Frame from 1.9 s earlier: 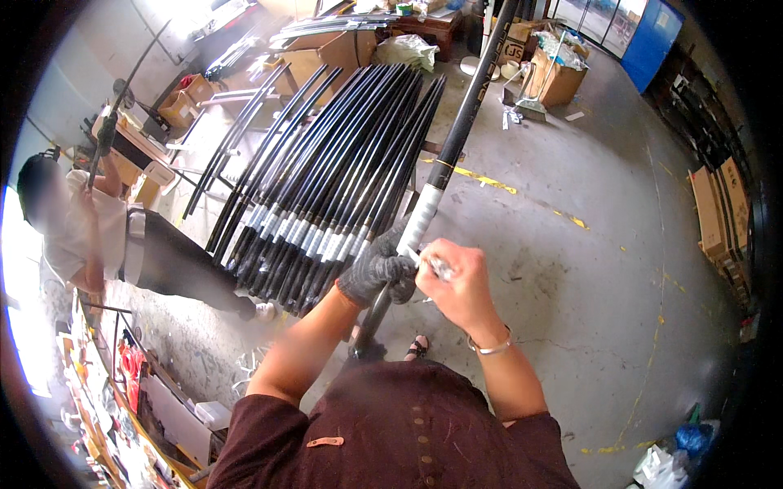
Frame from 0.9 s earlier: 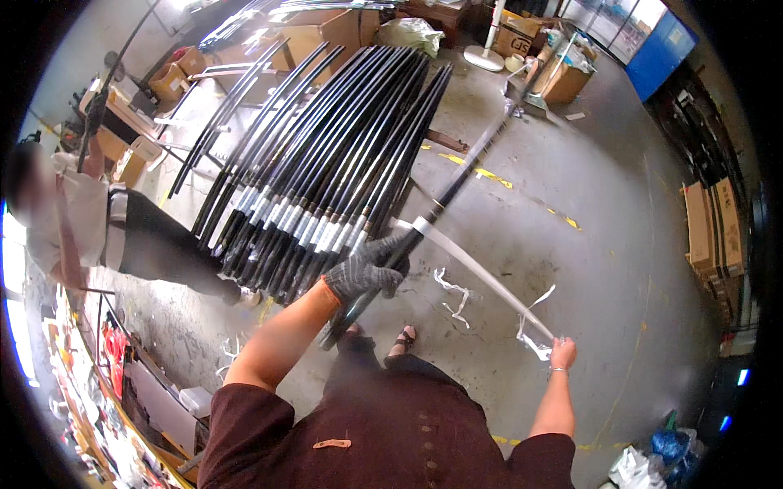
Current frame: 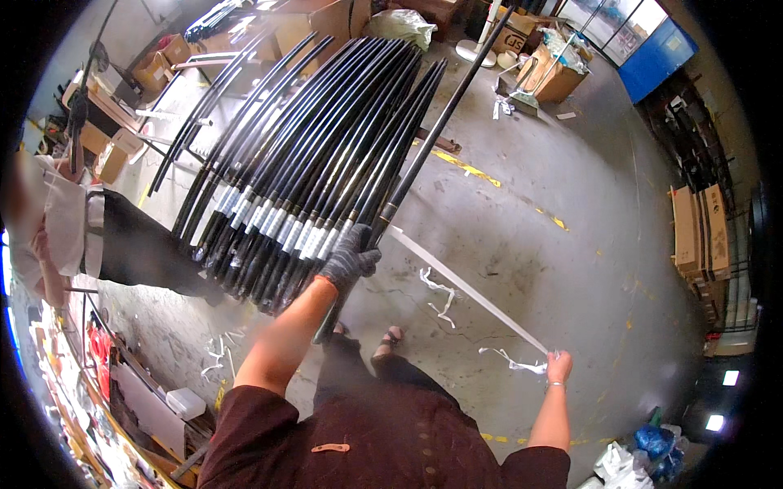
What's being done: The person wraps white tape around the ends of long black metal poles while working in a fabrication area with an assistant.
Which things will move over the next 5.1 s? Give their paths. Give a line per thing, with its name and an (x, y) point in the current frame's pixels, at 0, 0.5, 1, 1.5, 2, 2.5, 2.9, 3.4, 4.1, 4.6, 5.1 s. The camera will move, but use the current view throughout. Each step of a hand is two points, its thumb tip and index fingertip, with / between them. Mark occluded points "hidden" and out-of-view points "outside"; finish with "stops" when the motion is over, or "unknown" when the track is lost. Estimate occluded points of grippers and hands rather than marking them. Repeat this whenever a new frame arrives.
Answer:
long black pole: (405, 183) (393, 214) (393, 213) (394, 205) (394, 205) (402, 184) (398, 183) (394, 166) (376, 155) (362, 135) (362, 135)
strip of white tape: (480, 297) (515, 388) (514, 414) (511, 414) (430, 297) (383, 249) (382, 244) (375, 229) (376, 227) (379, 228) (365, 218)
bunch of black poles with white bands: hidden hidden hidden (382, 182) (382, 182) (382, 182) (382, 182) (382, 182) (382, 182) (375, 178) (364, 170)
left hand: (380, 255)/(375, 236) (371, 280)/(366, 257) (362, 281)/(363, 261) (361, 256)/(352, 227) (349, 248)/(328, 220) (354, 229)/(338, 202) (352, 229)/(340, 200) (357, 228)/(339, 196) (359, 224)/(338, 195) (365, 214)/(342, 186) (350, 199)/(336, 174)
right hand: (550, 355)/(557, 355) (548, 436)/(560, 438) (533, 427)/(544, 427) (527, 427)/(534, 428) (420, 262)/(423, 246) (382, 211)/(396, 205) (377, 212)/(387, 212) (378, 203)/(382, 206) (373, 193)/(380, 199) (365, 198)/(378, 212) (353, 186)/(355, 200)

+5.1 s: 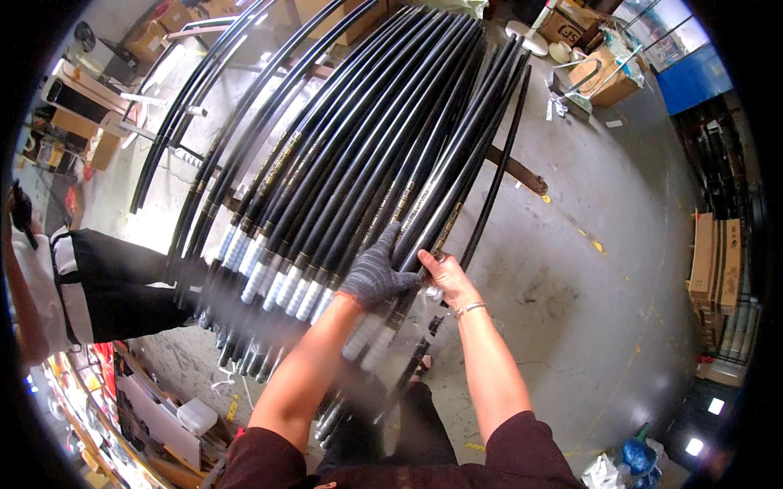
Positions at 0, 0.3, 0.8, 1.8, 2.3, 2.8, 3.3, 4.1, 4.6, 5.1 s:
long black pole: (483, 216) (483, 216) (483, 216) (466, 231) (465, 248) (496, 258) (465, 231) (489, 233) stops
strip of white tape: (434, 297) (399, 280) (400, 284) (441, 296) (468, 321) (481, 332) (456, 311) (463, 318) (473, 317) (461, 315)
bunch of black poles with white bands: (428, 214) (382, 202) (369, 192) (346, 223) (346, 223) hidden hidden hidden hidden hidden
black pole with white band: hidden hidden (465, 195) (401, 237) (416, 239) (403, 229) (303, 202) hidden hidden hidden
pair of black poles with white bands: hidden hidden hidden hidden hidden hidden hidden (464, 247) (463, 248) (342, 203)
left hand: (419, 278)/(393, 227) (382, 262)/(358, 212) (379, 262)/(361, 213) (404, 291)/(408, 271) (405, 290)/(418, 268) (398, 277)/(398, 246) (288, 272)/(295, 233) (370, 309)/(369, 277) (436, 325)/(448, 293) (325, 285)/(334, 251)
right hand: (421, 252)/(417, 263) (377, 237)/(375, 237) (387, 241)/(408, 242) (443, 266)/(455, 266) (492, 314)/(490, 315) (488, 341)/(485, 339) (469, 302)/(474, 296) stops

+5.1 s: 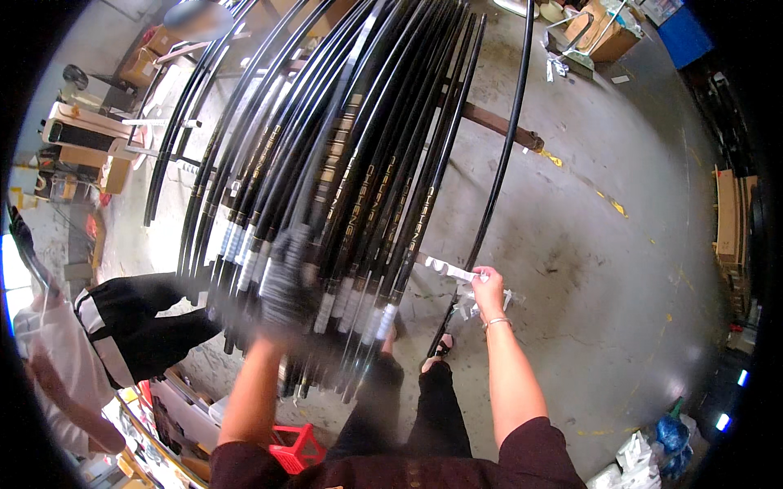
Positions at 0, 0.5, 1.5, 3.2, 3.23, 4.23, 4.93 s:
long black pole: (492, 202) (486, 202) (495, 228) (601, 375) (590, 377) (455, 242) (466, 252)
strip of white tape: (467, 289) (466, 285) (485, 311) (567, 347) (567, 345) (520, 434) (518, 418)
pair of black poles with white bands: (321, 183) (283, 194) hidden hidden hidden hidden hidden
left hand: (303, 264)/(305, 229) (283, 244)/(276, 212) (385, 323)/(382, 301) (447, 448)/(471, 414) (445, 448)/(471, 415) (426, 309)/(414, 282) (413, 317)/(402, 295)
right hand: (476, 279)/(476, 273) (477, 279)/(476, 273) (495, 298)/(497, 293) (598, 343)/(597, 343) (598, 343)/(596, 342) (553, 441)/(555, 442) (550, 424)/(551, 425)

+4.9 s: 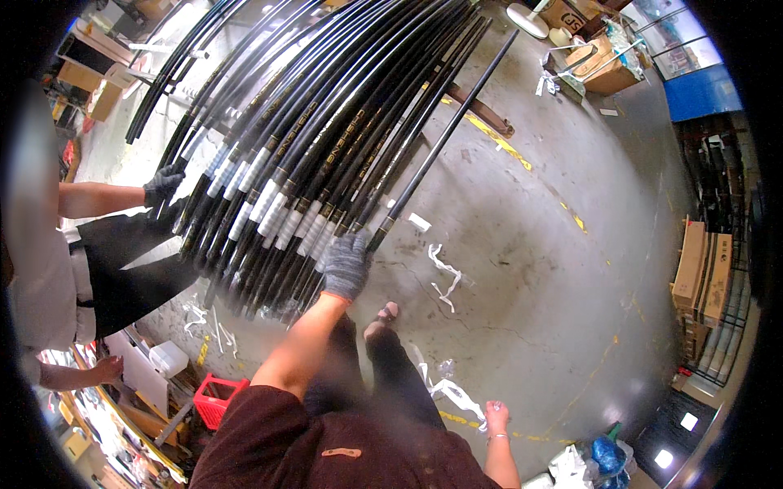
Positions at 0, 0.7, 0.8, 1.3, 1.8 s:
strip of white tape: (455, 394) (470, 397) (466, 378) (500, 281) (523, 396)
black pole with white band: (378, 193) (374, 189) (377, 179) (470, 204) (617, 156)
left hand: (368, 258)/(362, 234) (346, 252)/(344, 228) (349, 259)/(349, 232) (431, 315)/(452, 260) (581, 377)/(592, 287)
right hand: (488, 403)/(489, 405) (488, 395)/(491, 394) (485, 373)/(491, 369) (511, 286)/(517, 267) (422, 406)/(426, 377)

